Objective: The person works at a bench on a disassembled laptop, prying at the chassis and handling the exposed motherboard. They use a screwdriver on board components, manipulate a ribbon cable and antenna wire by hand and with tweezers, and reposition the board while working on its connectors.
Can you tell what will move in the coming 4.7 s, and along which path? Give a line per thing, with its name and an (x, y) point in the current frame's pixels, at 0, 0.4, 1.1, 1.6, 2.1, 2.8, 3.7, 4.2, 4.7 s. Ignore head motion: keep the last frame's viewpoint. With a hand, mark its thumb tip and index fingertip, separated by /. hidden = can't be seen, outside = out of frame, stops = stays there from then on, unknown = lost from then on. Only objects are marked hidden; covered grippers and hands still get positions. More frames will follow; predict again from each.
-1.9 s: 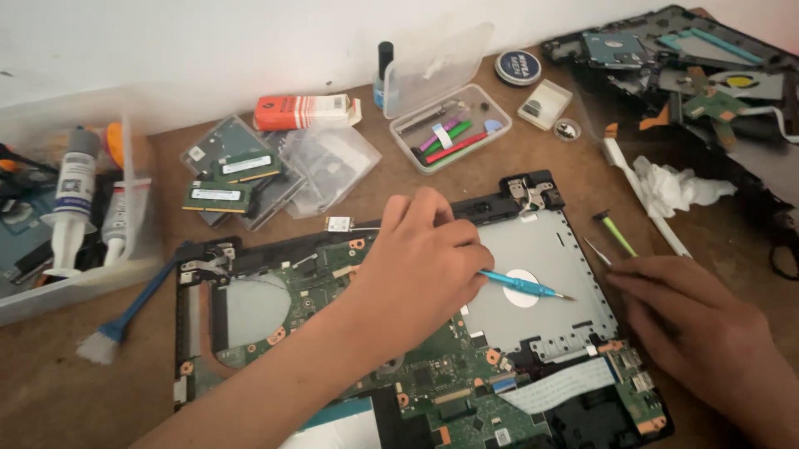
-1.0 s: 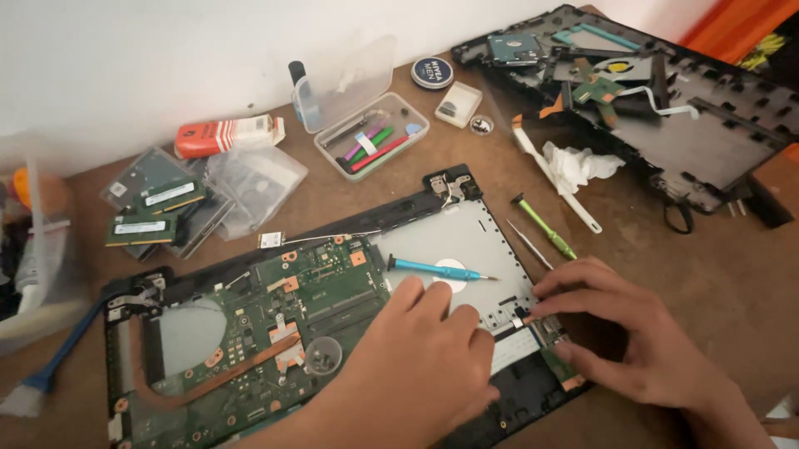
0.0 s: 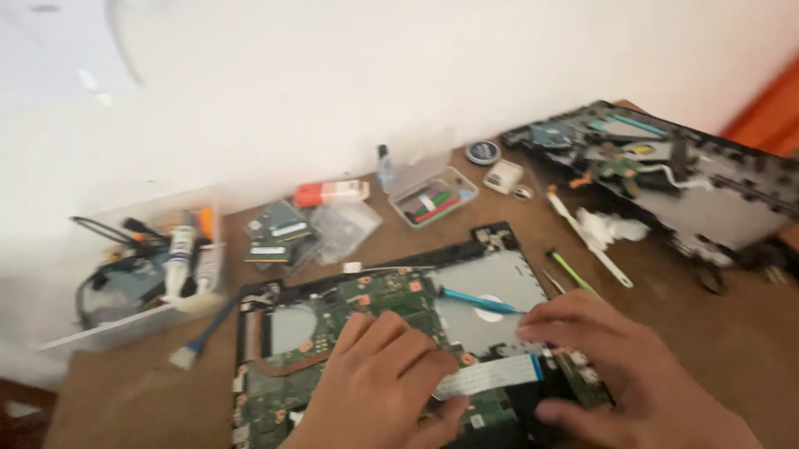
white and black flat ribbon cable: (489, 375) (433, 362) (531, 235) (519, 245) (435, 194) (428, 188) stops
blue precision screwdriver: (481, 302) (481, 302) (481, 302) (481, 302) (481, 302) (481, 302) (468, 297) (477, 296) (541, 231)
left hand: (464, 382)/(453, 368) (412, 370)/(407, 360) (352, 342)/(341, 331) (355, 335)/(339, 336) (346, 334)/(338, 341) (339, 331)/(323, 344) (338, 333)/(338, 323) (339, 334)/(339, 324) (333, 329)/(335, 321)
right hand: (542, 400)/(517, 336) (453, 375)/(445, 342) (554, 253)/(537, 263) (547, 254)/(532, 266) (457, 184)/(451, 199) (448, 172)/(445, 166) (472, 302)/(466, 291) (468, 301)/(467, 293) (544, 242)/(546, 233)

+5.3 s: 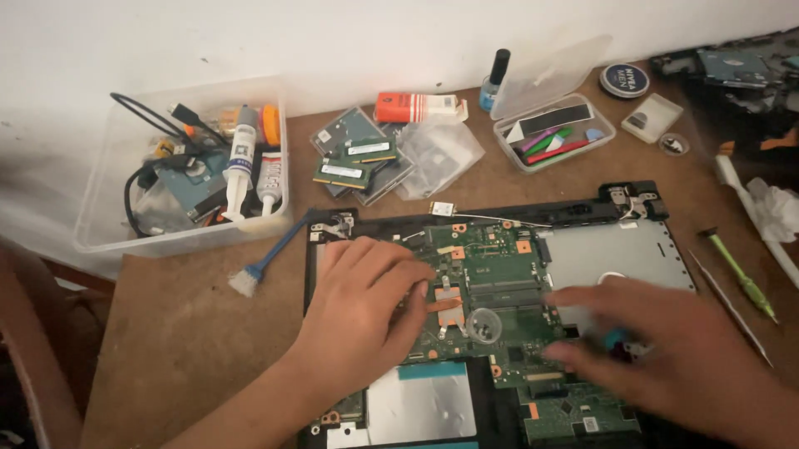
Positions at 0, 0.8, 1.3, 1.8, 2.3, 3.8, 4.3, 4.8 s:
blue precision screwdriver: (617, 339) (718, 263) (721, 277) (769, 267) (795, 357) (723, 349) (636, 391) (633, 378)
small clear round screw cup: (483, 326) (660, 265) (663, 272) (651, 265) stops
left hand: (419, 283)/(429, 282) (335, 235)/(365, 221) (348, 312)/(348, 288) (343, 287)/(345, 284) (318, 314)/(331, 299) (325, 302)/(338, 287) (342, 301)/(349, 291) (349, 303)/(356, 294)
right hand: (554, 358)/(546, 306) (660, 277)/(657, 249) (661, 290)/(657, 249) (677, 264)/(673, 237) (691, 369)/(697, 346) (657, 333)/(644, 338) (625, 409)/(576, 351) (595, 401)/(586, 353)

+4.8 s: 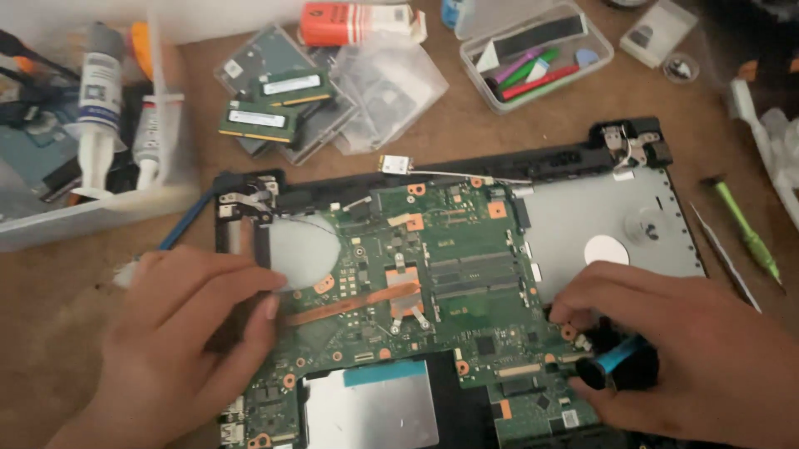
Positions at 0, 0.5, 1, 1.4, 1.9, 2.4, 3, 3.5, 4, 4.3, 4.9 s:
blue precision screwdriver: (617, 357) (623, 362) (633, 358) (652, 342) (561, 157) (578, 157) (546, 143) (579, 131) (656, 184) (586, 207) (676, 236)
white antenna wire with small wireless card: (452, 175) (452, 175) (452, 175) (452, 175) (444, 165) (450, 166) (449, 147) (458, 158) (458, 158) (478, 168) (492, 160)
left hand: (269, 299)/(279, 287) (272, 294)/(279, 282) (273, 292)/(281, 280) (278, 294)/(281, 279) (283, 289)/(295, 279) (283, 280)/(291, 278) (285, 286)/(288, 276) (278, 290)/(287, 282) (362, 267)/(381, 254) (448, 193)/(456, 185) (466, 211)/(480, 157)
right hand: (573, 384)/(565, 331) (579, 380)/(563, 325) (566, 379)/(572, 335) (572, 346)/(567, 319) (510, 178)/(501, 150) (528, 171)/(518, 157) (498, 161)/(502, 156) (525, 146)/(531, 149) (596, 191)/(587, 184) (594, 220)/(528, 200) (739, 182)/(712, 184)

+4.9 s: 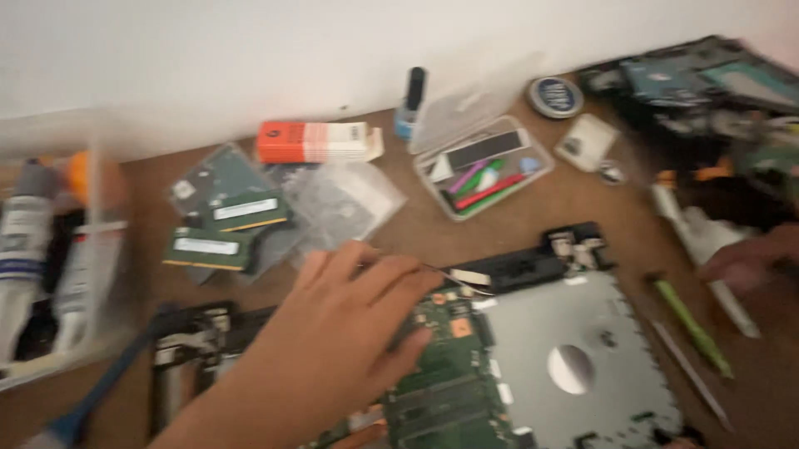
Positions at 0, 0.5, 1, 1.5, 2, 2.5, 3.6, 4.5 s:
blue precision screwdriver: (631, 327) (696, 343) (635, 355) (617, 232) (608, 272) (625, 228) (528, 232) (515, 228)
slim metal tweezers / pry tool: (690, 374) (690, 374) (558, 405) (513, 269) (445, 297) (369, 304) (370, 317) (380, 328)
white antenna wire with small wireless card: (452, 279) (449, 287) (420, 275) stops
left hand: (430, 337)/(440, 279) (421, 324)/(424, 290) (536, 410)/(545, 369) (464, 328)/(460, 307) (420, 307)/(414, 290) (408, 310)/(432, 306) (408, 321)/(415, 310) (407, 324)/(418, 315)
right hand: (678, 285)/(654, 282) (680, 352)/(680, 338) (552, 356)/(545, 345) (522, 257)/(512, 254) (511, 310)/(496, 297) (558, 221)/(517, 270) (498, 234)/(485, 270) (486, 226)/(482, 270)

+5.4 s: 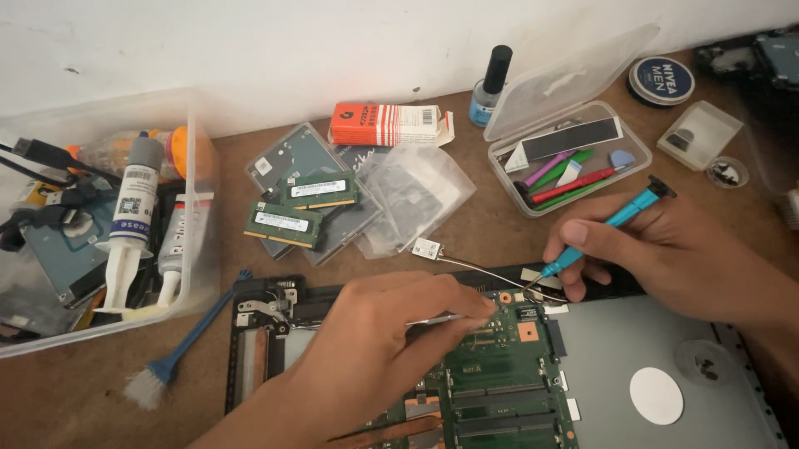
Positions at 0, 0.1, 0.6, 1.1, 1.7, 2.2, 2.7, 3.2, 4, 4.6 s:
slim metal tweezers / pry tool: (436, 319) (436, 321) (426, 326) (432, 339) hidden hidden hidden (436, 338) stops

